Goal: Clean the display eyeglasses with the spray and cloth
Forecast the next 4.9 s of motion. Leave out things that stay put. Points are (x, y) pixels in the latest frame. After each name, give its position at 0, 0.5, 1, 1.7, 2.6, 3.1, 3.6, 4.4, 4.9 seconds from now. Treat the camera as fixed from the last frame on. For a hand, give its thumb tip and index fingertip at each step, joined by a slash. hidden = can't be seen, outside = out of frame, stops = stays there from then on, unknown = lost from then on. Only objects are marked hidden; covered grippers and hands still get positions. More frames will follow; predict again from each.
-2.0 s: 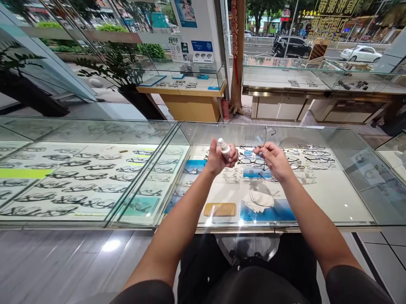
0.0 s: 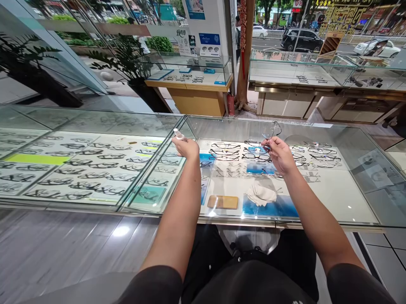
thin metal-framed eyeglasses: (270, 139) (270, 138) (278, 137) (279, 136) (259, 149) (257, 149) (255, 151) (255, 148) (263, 144)
beige cleaning cloth: (261, 193) (261, 193) (261, 191) (247, 167) (251, 141) (250, 145) (248, 147) (247, 145) (258, 157)
left hand: (190, 140)/(184, 134) (184, 136)/(167, 134) (258, 184)/(256, 179) (252, 155)/(239, 159) (246, 144)/(244, 146) (252, 148)/(249, 146) (258, 157)/(253, 151) (242, 136)/(249, 147) (257, 153)/(260, 157)
right hand: (269, 139)/(269, 144) (269, 137)/(270, 143) (276, 134)/(276, 141) (280, 135)/(281, 139) (254, 151)/(255, 157) (252, 155)/(254, 161) (255, 155)/(253, 161) (258, 152)/(258, 158) (264, 145)/(263, 151)

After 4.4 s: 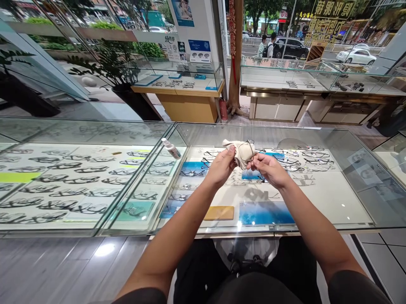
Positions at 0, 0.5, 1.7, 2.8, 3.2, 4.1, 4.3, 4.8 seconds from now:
thin metal-framed eyeglasses: (249, 155) (257, 150) (257, 151) (255, 153) (278, 137) (252, 151) (251, 154) (249, 156)
beige cleaning cloth: (242, 153) (253, 164) (254, 170) (250, 170) (246, 173) (262, 213) stops
left hand: (236, 144)/(243, 154) (252, 160)/(255, 163) (259, 164)/(260, 166) (251, 160)/(246, 174) (257, 166)/(250, 174) (250, 162)/(240, 138) (251, 163)/(243, 140) (250, 163)/(241, 143)
right hand: (253, 160)/(253, 165) (259, 151)/(258, 157) (257, 152)/(253, 156) (255, 159)/(255, 163) (279, 141)/(275, 146) (262, 156)/(261, 163) (259, 159)/(258, 168) (260, 159)/(257, 159)

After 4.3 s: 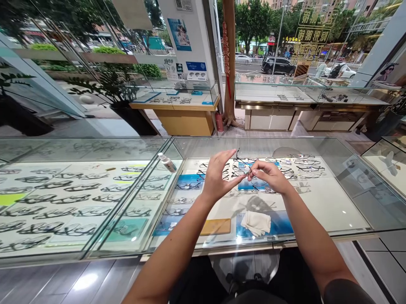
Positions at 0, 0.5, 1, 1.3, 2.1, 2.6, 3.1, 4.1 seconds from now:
thin metal-framed eyeglasses: (244, 164) (243, 167) (239, 127) (240, 120) (247, 123) (246, 118) (250, 115) (249, 113)
left hand: (245, 173)/(236, 151) (244, 173)/(235, 155) (234, 138)/(208, 119) (237, 131)/(202, 111) (232, 135)/(212, 108) (238, 136)/(208, 101) (233, 130)/(209, 106) (237, 131)/(207, 102)
right hand: (252, 169)/(252, 177) (252, 169)/(251, 169) (252, 154)/(258, 130) (261, 140)/(274, 111) (271, 139)/(280, 110) (272, 134)/(281, 106) (276, 131)/(289, 103) (277, 129)/(284, 96)

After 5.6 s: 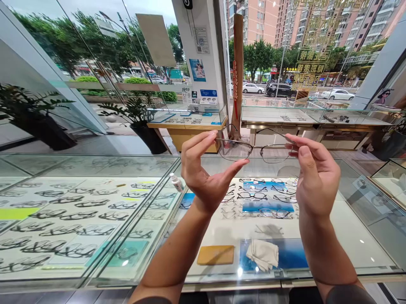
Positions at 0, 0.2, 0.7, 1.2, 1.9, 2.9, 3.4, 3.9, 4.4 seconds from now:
thin metal-framed eyeglasses: (256, 149) (258, 150) (258, 152) (260, 151) (256, 156) (259, 178) (253, 179) (228, 169) (222, 172)
left hand: (248, 161)/(213, 135) (250, 161)/(217, 135) (251, 162)/(220, 136) (254, 162)/(223, 134) (250, 168)/(214, 141) (242, 156)/(252, 152) (251, 162)/(256, 171) (177, 210)/(174, 216) (180, 207)/(177, 214)
right hand: (300, 146)/(292, 139) (299, 146)/(291, 141) (297, 145)/(290, 144) (300, 144)/(291, 144) (294, 145)/(286, 146) (253, 176)/(248, 157) (253, 180)/(253, 175) (231, 174)/(236, 173) (224, 176)/(227, 172)

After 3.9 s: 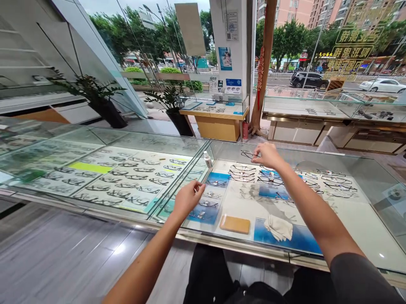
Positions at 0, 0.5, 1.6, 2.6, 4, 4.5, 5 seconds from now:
thin metal-framed eyeglasses: (249, 155) (242, 159) stops
display case door panel: hidden hidden hidden (350, 271) (348, 288) outside outside
thin-framed display eyeglasses: hidden hidden hidden (338, 186) (338, 186) (338, 186) (330, 182)
left hand: (205, 184)/(202, 189) (206, 183)/(204, 188) (208, 184)/(207, 185) (205, 181)/(202, 176) (203, 180)/(199, 177) (216, 182)/(216, 181) (227, 175)/(222, 184)
right hand: (252, 160)/(256, 161) (244, 163)/(246, 159) (248, 157)/(248, 158) (345, 223)/(336, 217) (326, 277)/(330, 270) outside (335, 190)/(331, 186)

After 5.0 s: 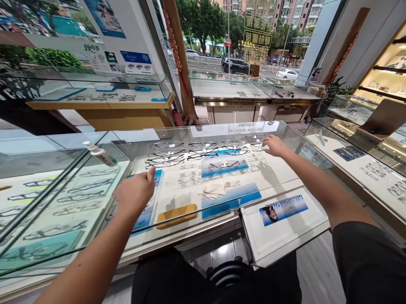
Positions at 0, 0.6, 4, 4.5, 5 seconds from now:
thin-framed display eyeglasses: (260, 144) (260, 145) (264, 173) stops
left hand: (152, 168)/(150, 182) (160, 169)/(157, 181) (133, 207)/(93, 195) (136, 204)/(92, 191) (140, 201)/(98, 189)
right hand: (265, 149)/(262, 147) (263, 147)/(263, 148) (269, 174)/(267, 176) (271, 176)/(270, 178) (272, 176)/(271, 178)

